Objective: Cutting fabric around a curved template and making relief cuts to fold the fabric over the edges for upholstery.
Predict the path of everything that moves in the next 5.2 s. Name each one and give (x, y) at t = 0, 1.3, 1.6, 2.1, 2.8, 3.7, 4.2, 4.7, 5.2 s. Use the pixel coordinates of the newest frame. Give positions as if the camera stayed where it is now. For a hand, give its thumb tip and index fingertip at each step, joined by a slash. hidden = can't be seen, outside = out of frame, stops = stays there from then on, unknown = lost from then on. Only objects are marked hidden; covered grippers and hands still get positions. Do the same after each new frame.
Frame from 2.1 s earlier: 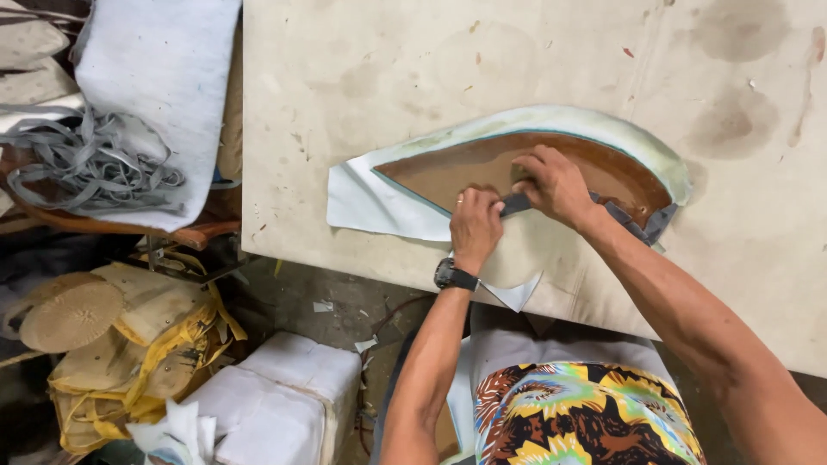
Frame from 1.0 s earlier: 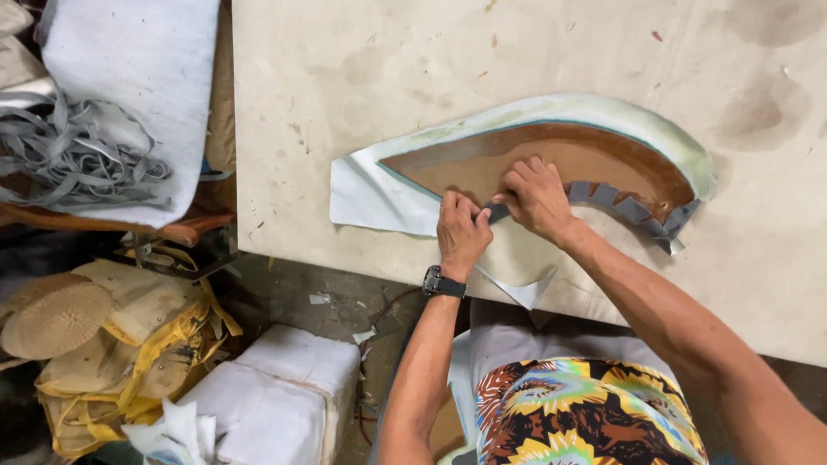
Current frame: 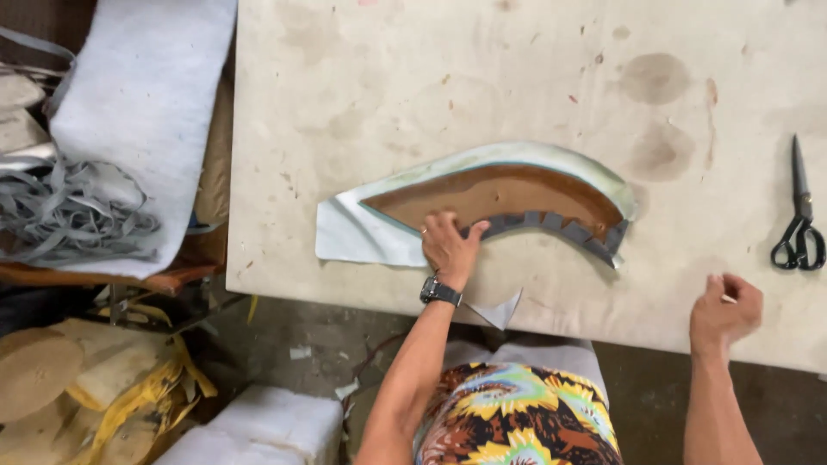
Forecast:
black-handled tailor scissors: (801, 213) (801, 213) (801, 213) (801, 213) (801, 213) (588, 303) (586, 291) (773, 250) (757, 258)
curved brown template with fabric cover: (488, 194) (512, 194) (516, 192) (529, 188) (536, 185) (509, 187) (500, 188) (536, 183) (534, 175)
left hand: (480, 213)/(453, 221) (573, 250)/(582, 220) (577, 248)/(588, 221) (589, 247)/(591, 249) (592, 233)/(592, 232) (575, 238)/(575, 241) (582, 242)/(577, 235) (564, 262)/(571, 268) (575, 236)/(596, 212)
right hand: (710, 268)/(720, 267) (584, 255)/(601, 247) (633, 265)/(635, 267) (752, 259)/(764, 252) (787, 258)/(799, 246) (563, 344)/(590, 341) (572, 335)/(593, 322) (705, 291)/(733, 272) (596, 250)/(593, 249)

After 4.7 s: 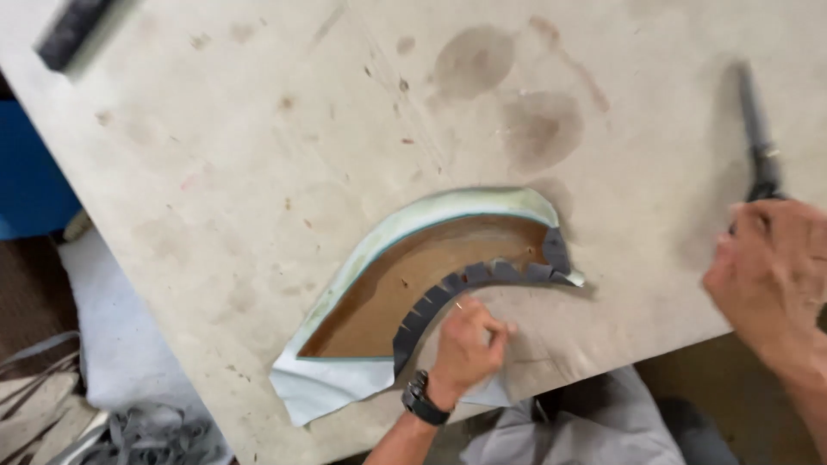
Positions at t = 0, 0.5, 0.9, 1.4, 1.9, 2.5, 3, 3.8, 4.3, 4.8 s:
black-handled tailor scissors: (762, 161) (747, 185) (736, 200) (725, 215) (725, 215) (725, 215) (755, 158) (642, 259) (665, 258) (686, 256)
curved brown template with fabric cover: (420, 258) (413, 251) (409, 249) (410, 248) (411, 260) (414, 257) (406, 264) hidden hidden (474, 215)
left hand: (504, 326)/(512, 332) (502, 282)/(503, 249) (497, 269)/(513, 249) (506, 257)/(508, 247) (519, 275)/(517, 259) (519, 264)/(520, 264) (522, 254)/(521, 256) unknown
right hand: (715, 244)/(733, 207) (543, 275)/(538, 278) (534, 268)/(527, 268) (534, 250)/(521, 259) (530, 253)/(530, 251) (552, 264)/(553, 261) (743, 216)/(758, 196) outside unknown

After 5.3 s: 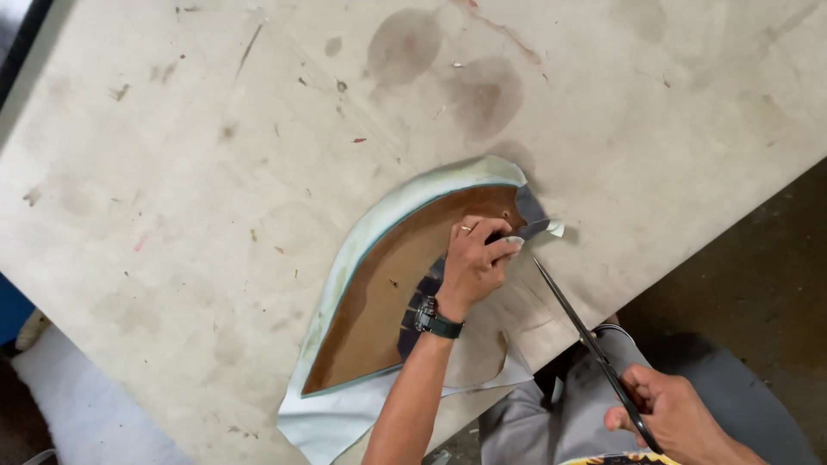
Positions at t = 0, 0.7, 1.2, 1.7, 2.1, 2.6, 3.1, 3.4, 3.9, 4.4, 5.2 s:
black-handled tailor scissors: (589, 342) (581, 323) (575, 319) (576, 322) (611, 299) (598, 264) (604, 267) (589, 260) (643, 198) (660, 114) (660, 114)
left hand: (506, 245)/(517, 252) (508, 245)/(518, 252) (504, 248)/(516, 256) (514, 237)/(518, 243) (504, 223)/(512, 229) (514, 231)/(518, 233) (509, 230)/(515, 231) (511, 232)/(517, 233) (490, 226)/(488, 244) (577, 363)/(568, 357) (513, 234)/(509, 235)
right hand: (597, 412)/(633, 409) (587, 378)/(627, 386) (586, 368)/(619, 382) (586, 365)/(615, 379) (627, 369)/(659, 330) (615, 316)/(652, 284) (615, 321)/(659, 290) (598, 315)/(642, 287) (624, 272)/(663, 242) (570, 217)/(574, 187) (556, 227)/(540, 237)

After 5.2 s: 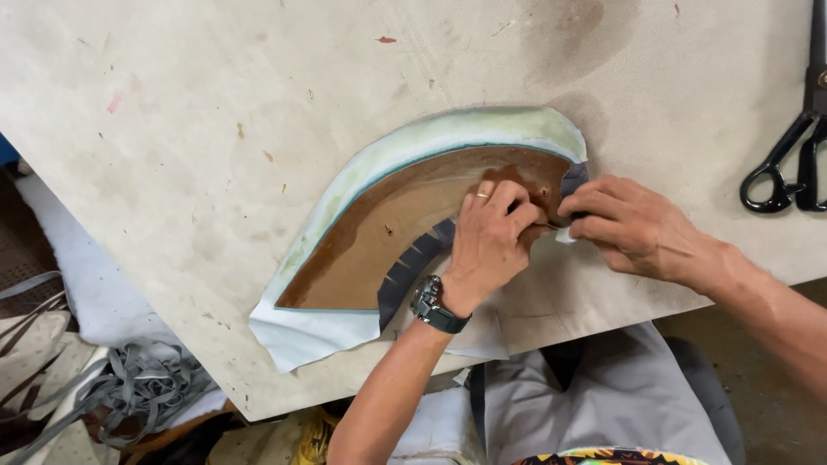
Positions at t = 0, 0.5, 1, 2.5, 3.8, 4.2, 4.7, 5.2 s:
black-handled tailor scissors: (804, 129) (804, 129) outside (811, 134) stops
curved brown template with fabric cover: (407, 207) (403, 209) (401, 215) (405, 209) (389, 216) (384, 221) stops
left hand: (545, 222)/(540, 222) (522, 200)/(524, 213) (523, 208)/(540, 194) (559, 237)/(579, 228) (589, 226)/(577, 233) (581, 230)/(574, 247) (575, 233)/(568, 251) (617, 219)/(569, 214)
right hand: (599, 226)/(576, 234) (573, 210)/(569, 216) (785, 166)/(769, 165) (659, 204)/(622, 192) (612, 183)/(589, 200) (601, 180)/(590, 201) (599, 197)/(597, 202) (596, 181)/(583, 194)

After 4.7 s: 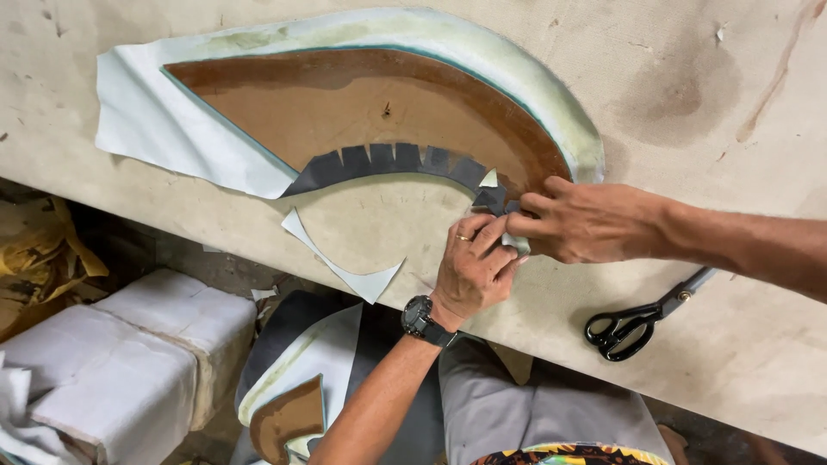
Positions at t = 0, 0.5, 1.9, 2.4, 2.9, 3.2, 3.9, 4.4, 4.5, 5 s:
black-handled tailor scissors: (669, 302) (669, 302) (669, 302) (669, 302) (669, 302) (669, 302) (669, 302) (649, 310) (626, 322) (579, 327)
curved brown template with fabric cover: (388, 98) (386, 95) (418, 93) (424, 93) (443, 90) (439, 93) (448, 99) (488, 101) (484, 96) (485, 94)
left hand: (529, 249)/(510, 258) (554, 263)/(537, 232) (546, 214)/(536, 215) (550, 217)/(538, 217) (542, 238)/(546, 218) (539, 245)/(534, 238) (540, 221)/(532, 222) (560, 239)/(549, 237) (553, 236)/(555, 239) (550, 239)/(543, 238)
right hand: (556, 238)/(551, 240) (565, 225)/(548, 227) (558, 229)/(561, 228) (554, 218)/(566, 228) (590, 257)/(596, 248) (556, 215)/(554, 222) (623, 345)/(644, 339) (596, 351)/(603, 340) (571, 368)/(578, 351) (529, 357)/(554, 362)

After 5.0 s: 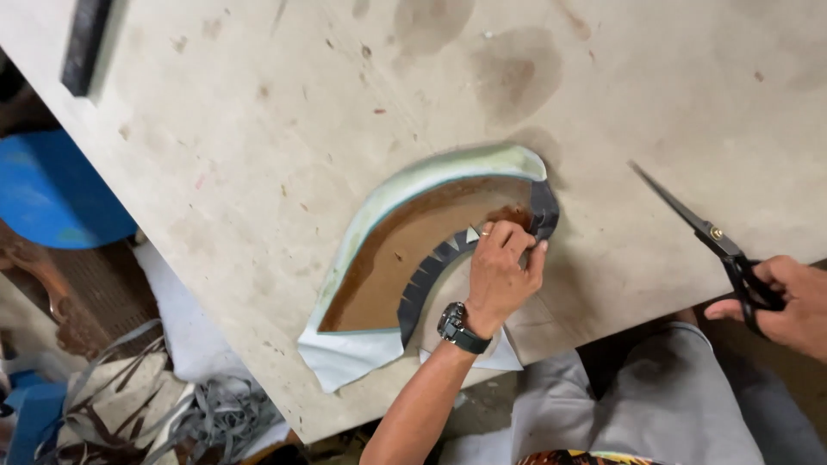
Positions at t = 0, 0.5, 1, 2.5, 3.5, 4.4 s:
black-handled tailor scissors: (718, 240) (701, 253) (630, 298) (629, 279) (616, 273) (730, 180)
curved brown template with fabric cover: (407, 230) (415, 230) (413, 232) (429, 226) (411, 236) (401, 238)
left hand: (540, 241)/(532, 247) (556, 251)/(550, 249) (531, 235)/(529, 233) (527, 231)/(528, 239) (519, 231)/(522, 239) (534, 252)/(521, 230)
right hand: (711, 307)/(751, 287) (729, 328)/(764, 293) (674, 357)/(685, 349) (675, 331)/(685, 320) (649, 337)/(683, 313) (782, 265)/(822, 215)

